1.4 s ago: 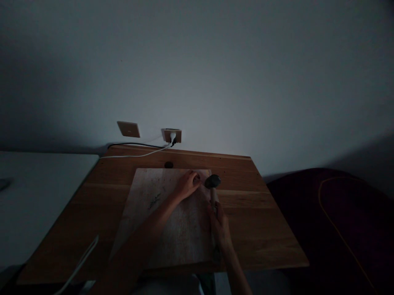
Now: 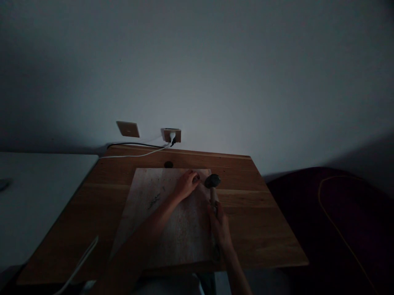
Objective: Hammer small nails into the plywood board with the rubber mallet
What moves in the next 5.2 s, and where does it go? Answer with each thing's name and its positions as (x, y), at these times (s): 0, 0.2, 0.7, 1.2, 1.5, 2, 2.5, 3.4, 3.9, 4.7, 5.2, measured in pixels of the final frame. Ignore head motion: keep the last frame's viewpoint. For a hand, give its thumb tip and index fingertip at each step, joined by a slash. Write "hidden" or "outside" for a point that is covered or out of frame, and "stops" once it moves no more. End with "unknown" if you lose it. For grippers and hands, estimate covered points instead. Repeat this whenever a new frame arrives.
left hand: (198, 181)/(199, 180) (197, 180)/(200, 180) (198, 180)/(200, 179) (198, 181)/(200, 178) (198, 180)/(200, 180) (200, 184)/(199, 175) (198, 181)/(198, 180) (193, 180)/(195, 179) (163, 190)/(162, 188) (168, 187)/(168, 186) (170, 186)/(169, 185)

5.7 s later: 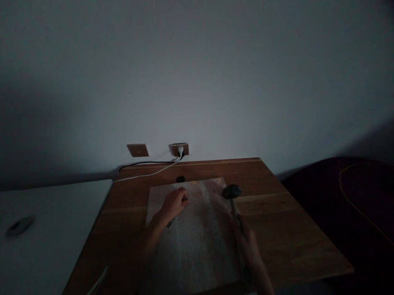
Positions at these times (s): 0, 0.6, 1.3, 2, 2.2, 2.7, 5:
small metal nail: (186, 198) (187, 196) (192, 194) (204, 188) (204, 189) (206, 190) hidden
left hand: (186, 201)/(185, 199) (186, 201)/(187, 199) (190, 200)/(194, 197) (204, 190)/(207, 189) (204, 191)/(207, 189) (206, 191)/(208, 190) (203, 194)/(204, 187)

